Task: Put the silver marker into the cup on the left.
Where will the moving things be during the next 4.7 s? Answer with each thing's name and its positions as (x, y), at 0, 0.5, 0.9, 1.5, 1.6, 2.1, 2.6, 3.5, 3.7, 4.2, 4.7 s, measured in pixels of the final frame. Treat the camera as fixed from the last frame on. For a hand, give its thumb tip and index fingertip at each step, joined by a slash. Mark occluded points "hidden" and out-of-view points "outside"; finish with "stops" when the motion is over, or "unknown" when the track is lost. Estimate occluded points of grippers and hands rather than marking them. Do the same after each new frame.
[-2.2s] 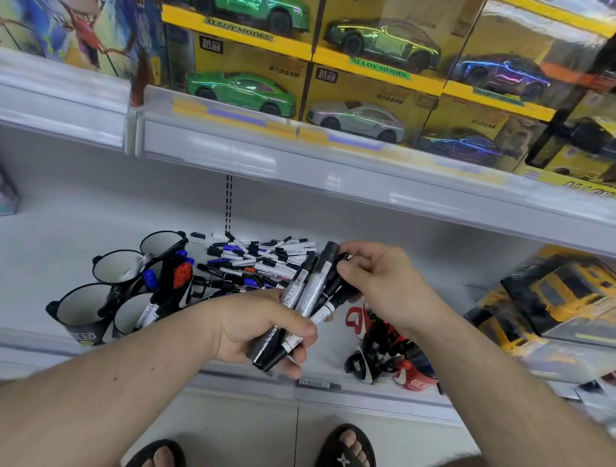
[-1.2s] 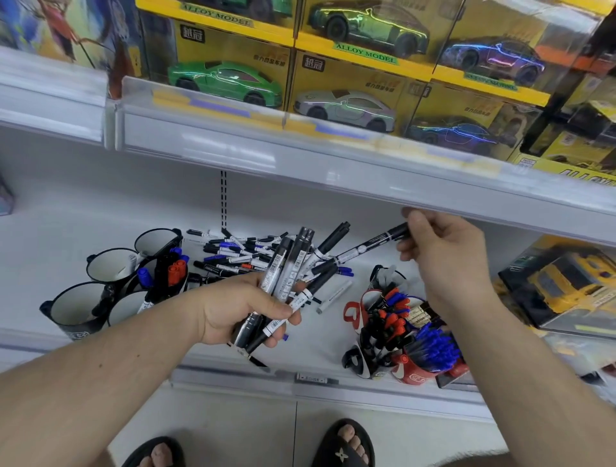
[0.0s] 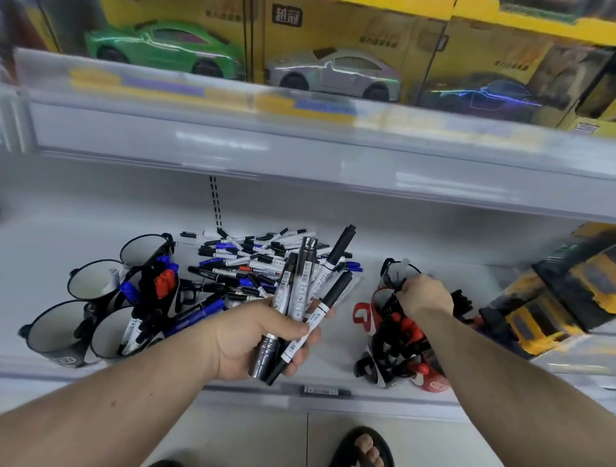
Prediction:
silver marker with dark cap: (299, 291) (294, 299) (263, 315) (246, 318) (233, 318) (57, 307) outside outside outside outside outside
silver marker with dark cap: (279, 308) (274, 312) (241, 317) (232, 319) (219, 323) (64, 299) outside outside outside (10, 272) outside
pair of white markers with black caps: (311, 324) (304, 344) (274, 348) (264, 351) (247, 356) (164, 309) (107, 321) (72, 346) stops
left hand: (309, 344)/(335, 324) (290, 392)/(315, 351) (274, 366)/(307, 347) (265, 350)/(279, 343) (248, 360)/(264, 347) (103, 327)/(116, 317) (8, 328)/(19, 312) (16, 315)/(29, 306) (32, 305)/(43, 306) outside/(84, 257) outside
right hand: (405, 290)/(407, 299) (348, 214)/(335, 223) (446, 213)/(418, 228) (294, 272)/(298, 300) (278, 281)/(279, 297) (231, 262)/(221, 256) (153, 279)/(153, 271) outside (26, 253)/(19, 282) (12, 325)/outside outside/(11, 226)

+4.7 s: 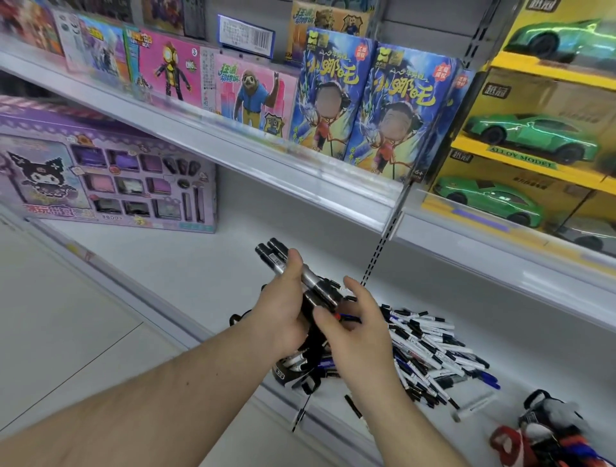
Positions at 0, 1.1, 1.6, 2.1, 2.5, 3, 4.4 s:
silver marker with dark cap: (310, 276) (281, 302) (272, 320) (264, 335) stops
silver marker with dark cap: (292, 279) (274, 315) hidden hidden hidden hidden (263, 331)
white marker with black ends: hidden (238, 267) (241, 279) (283, 269) (312, 294) (298, 353) hidden
left hand: (300, 247)/(314, 276) (240, 257)/(256, 268) (242, 271)/(251, 260) (280, 259)/(282, 250) (285, 260)/(277, 269) (297, 317)/(298, 313) (403, 431)/(396, 430)
right hand: (315, 306)/(340, 269) (296, 298)/(301, 309) (263, 322)/(266, 317) (314, 281)/(298, 294) (347, 286)/(341, 278) (304, 345)/(299, 346) (442, 455)/(451, 465)

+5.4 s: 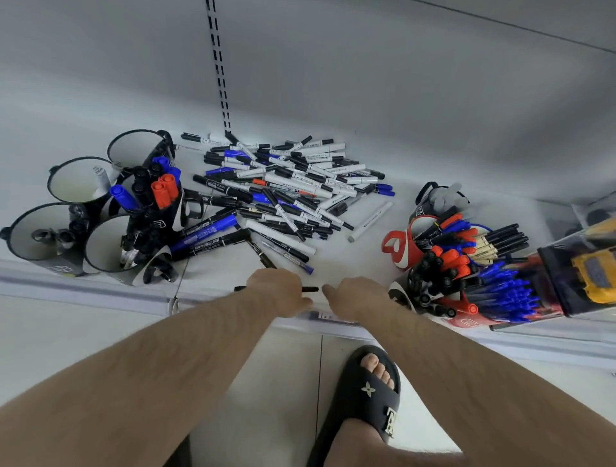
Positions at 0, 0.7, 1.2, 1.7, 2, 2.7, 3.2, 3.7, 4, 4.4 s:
bunch of black and white markers: (276, 289) (282, 257) (234, 246) (231, 257) (229, 268) (253, 263) (272, 254) (249, 278) (305, 290) (316, 271)
black marker with white end: hidden hidden hidden hidden hidden (314, 240) (344, 307) (347, 290) (319, 267) (314, 237)
clear pen with purple tip: (287, 256) (287, 256) (287, 256) (302, 257) (311, 258) (336, 260) (380, 318) (381, 308) (333, 325) (340, 344)
all-white marker: (279, 238) (279, 238) (279, 238) (264, 236) (278, 241) (324, 219) (330, 235) (376, 197) (356, 184) (332, 200)
left hand: (311, 294)/(289, 296) (309, 234)/(300, 244) (238, 219)/(243, 228) (221, 235)/(234, 240) (233, 232)/(238, 247) (270, 227)/(269, 242) (277, 195)/(312, 218) (254, 210)/(275, 240) (289, 203)/(340, 219) (322, 197)/(335, 190)
right hand: (331, 282)/(339, 288) (313, 273)/(314, 288) (294, 243)/(313, 221) (245, 263)/(285, 219) (268, 257)/(287, 229) (299, 238)/(307, 239) (278, 276)/(272, 278) (292, 229)/(301, 246) (266, 221)/(257, 230) (326, 154)/(261, 208)

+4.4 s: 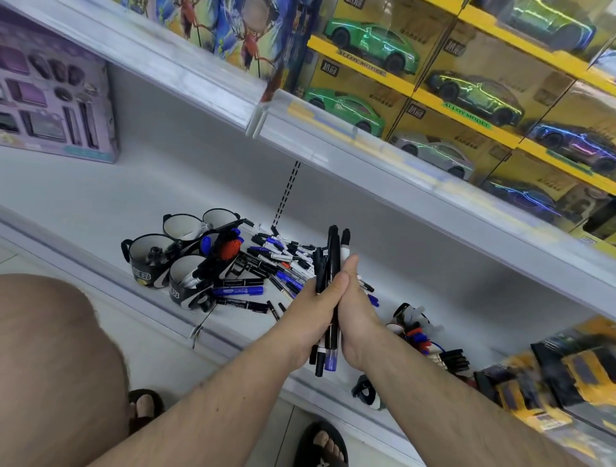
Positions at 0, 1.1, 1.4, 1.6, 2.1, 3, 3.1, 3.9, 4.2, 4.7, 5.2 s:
bunch of black and white markers: (329, 300) (295, 289) (298, 290) (299, 277) (241, 242) (161, 204) (161, 203) (215, 210) (234, 237) (284, 272) (302, 278)
black marker with white end: (333, 284) (309, 297) (329, 296) (354, 298) (326, 273) (213, 221) (213, 226) hidden hidden hidden hidden
clear pen with purple tip: (332, 337) (290, 331) (305, 314) (302, 305) (240, 261) (153, 225) (152, 226) (214, 223) (306, 242) (359, 280) (364, 293)
all-white marker: (343, 274) (309, 286) (299, 289) (301, 276) (245, 235) hidden hidden hidden (236, 237) (289, 279) (307, 288)
left hand: (343, 265)/(347, 268) (330, 298)/(335, 282) (329, 281)/(331, 300) (328, 280)/(323, 290) (273, 241)/(263, 238) (186, 209)/(181, 204) (186, 207)/(180, 202) (243, 206)/(233, 228) (252, 247)/(255, 248) (307, 277)/(316, 282) (322, 285)/(329, 289)
right hand: (348, 251)/(310, 267) (302, 257)/(314, 239) (338, 260)/(336, 251) (358, 261)/(348, 247) (330, 225)/(321, 233) (239, 207)/(240, 201) (234, 212)/(231, 207) (248, 197)/(241, 207) (321, 206)/(308, 198) (338, 248)/(334, 243) (340, 248)/(337, 255)

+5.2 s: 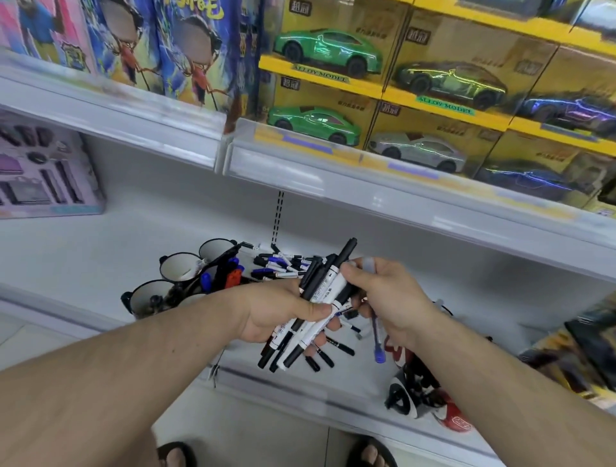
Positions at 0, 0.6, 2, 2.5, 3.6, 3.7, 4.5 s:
bunch of black and white markers: (306, 308) (212, 288) (164, 256) (255, 283) (373, 304) (371, 303) (377, 304)
clear pen with purple tip: (374, 313) (365, 299) (246, 264) (331, 304) (467, 288) (466, 290) hidden
all-white marker: (313, 321) (318, 257) hidden (196, 269) stops
pair of white markers with black caps: hidden hidden (182, 243) (279, 270) (386, 295) (384, 296) (393, 299)
left hand: (329, 312)/(337, 314) (229, 294)/(235, 291) (185, 258)/(192, 260) (278, 286)/(282, 296) (387, 306)/(391, 313) (383, 305)/(386, 311) (392, 310)/(398, 321)
right hand: (341, 268)/(338, 276) (354, 253)/(351, 253) (227, 223)/(221, 229) (327, 252)/(323, 257) (483, 283)/(490, 285) (486, 285)/(491, 287) (451, 285)/(448, 285)

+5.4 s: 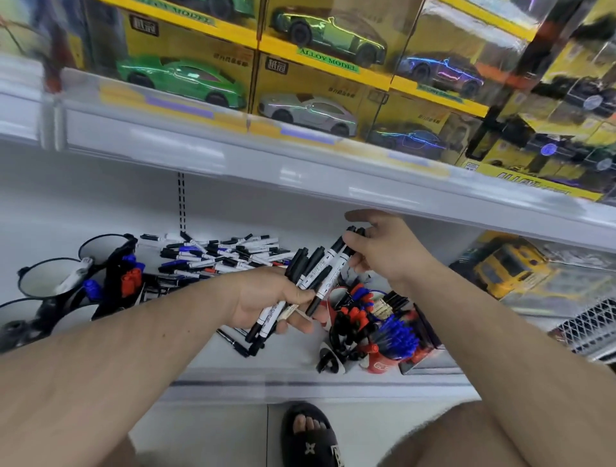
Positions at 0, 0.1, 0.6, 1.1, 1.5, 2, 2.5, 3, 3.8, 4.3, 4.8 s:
bunch of black and white markers: (286, 294) (285, 296) (261, 294) (129, 308) outside outside (6, 278) (46, 306) (98, 293) (14, 298) outside
pair of white markers with black caps: (330, 268) (329, 268) (328, 269) (252, 264) (115, 287) (75, 333) hidden hidden hidden hidden hidden
white marker with black ends: hidden hidden hidden hidden hidden outside (23, 265) (124, 237) (106, 318) (125, 302) (69, 288)
white marker with black ends: hidden hidden hidden hidden hidden hidden hidden hidden (121, 280) (97, 276) (63, 280)
left hand: (315, 296)/(324, 300) (314, 297)/(324, 301) (298, 296)/(297, 299) (164, 302)/(185, 294) (11, 280)/(40, 261) (23, 263)/(48, 242) (47, 273)/(75, 253) (93, 315)/(129, 293) (116, 298)/(100, 302) (82, 279)/(67, 299) (50, 297)/(41, 305)
right hand: (346, 233)/(346, 216) (346, 234)/(340, 223) (362, 250)/(359, 250) (281, 241)/(277, 237) (138, 257)/(129, 252) (81, 315)/(89, 317) (92, 222)/(71, 224) (152, 189)/(144, 188) (137, 259)/(131, 254) (158, 250)/(147, 245) (117, 249)/(110, 242)

